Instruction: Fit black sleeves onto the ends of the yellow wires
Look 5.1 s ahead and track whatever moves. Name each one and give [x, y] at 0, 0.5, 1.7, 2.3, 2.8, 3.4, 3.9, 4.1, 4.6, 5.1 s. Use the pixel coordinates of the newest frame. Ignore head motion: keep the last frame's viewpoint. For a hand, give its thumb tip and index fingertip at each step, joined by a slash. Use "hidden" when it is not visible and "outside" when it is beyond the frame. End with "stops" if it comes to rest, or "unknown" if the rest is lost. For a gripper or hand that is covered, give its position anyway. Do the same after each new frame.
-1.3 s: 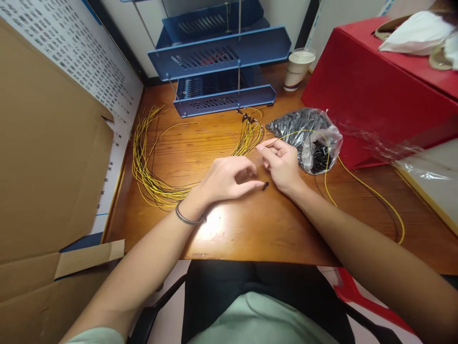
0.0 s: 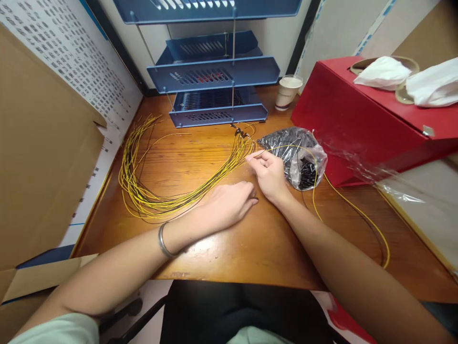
single yellow wire: [316, 179] [314, 179] [308, 176] stops
small black sleeve: hidden [242, 172] [234, 167] [233, 169] stops
left hand: [253, 201]/[248, 201] [243, 175]/[237, 177] [240, 172]/[239, 166] [239, 173]/[238, 166] [237, 172]/[237, 167] [237, 173]/[238, 168] stops
right hand: [247, 159]/[248, 162] [251, 157]/[254, 161] [246, 164]/[252, 168] [244, 168]/[248, 171] [244, 167]/[247, 171] [242, 169]/[245, 173] stops

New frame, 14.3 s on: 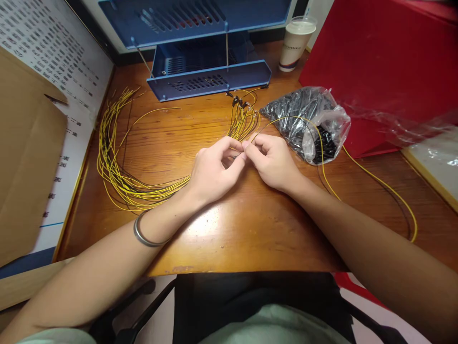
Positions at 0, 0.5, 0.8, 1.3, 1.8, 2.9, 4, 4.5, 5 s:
single yellow wire: [322, 151] [321, 152] [320, 151] [319, 151] [320, 152] [318, 152] [317, 152] [305, 151] [316, 146]
left hand: [247, 156]/[245, 154] [246, 156]/[245, 155] [247, 157]/[244, 158] [246, 157]/[244, 159] [246, 157]/[244, 159] [245, 157]/[244, 160] [246, 158]/[245, 163] [248, 158]/[247, 165] [255, 150]/[252, 159]
right hand: [243, 145]/[252, 161] [243, 145]/[254, 161] [241, 142]/[255, 161] [241, 143]/[255, 162] [241, 143]/[255, 162] [238, 143]/[255, 162] [239, 143]/[255, 163] [242, 145]/[256, 164] [247, 135]/[259, 155]

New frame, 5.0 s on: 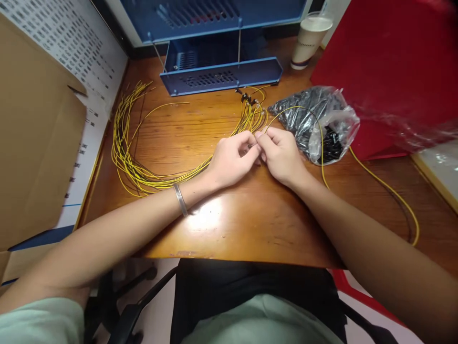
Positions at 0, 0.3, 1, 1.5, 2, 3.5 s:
single yellow wire: [322, 145] [325, 148] [331, 144] [330, 145] [327, 145] [324, 147]
left hand: [261, 146]/[257, 155] [256, 148]/[252, 158] [250, 152]/[246, 161] stops
right hand: [254, 131]/[264, 152] [251, 135]/[263, 152] [249, 138]/[258, 156] [251, 139]/[258, 157] [250, 141]/[256, 157] [249, 144]/[257, 161]

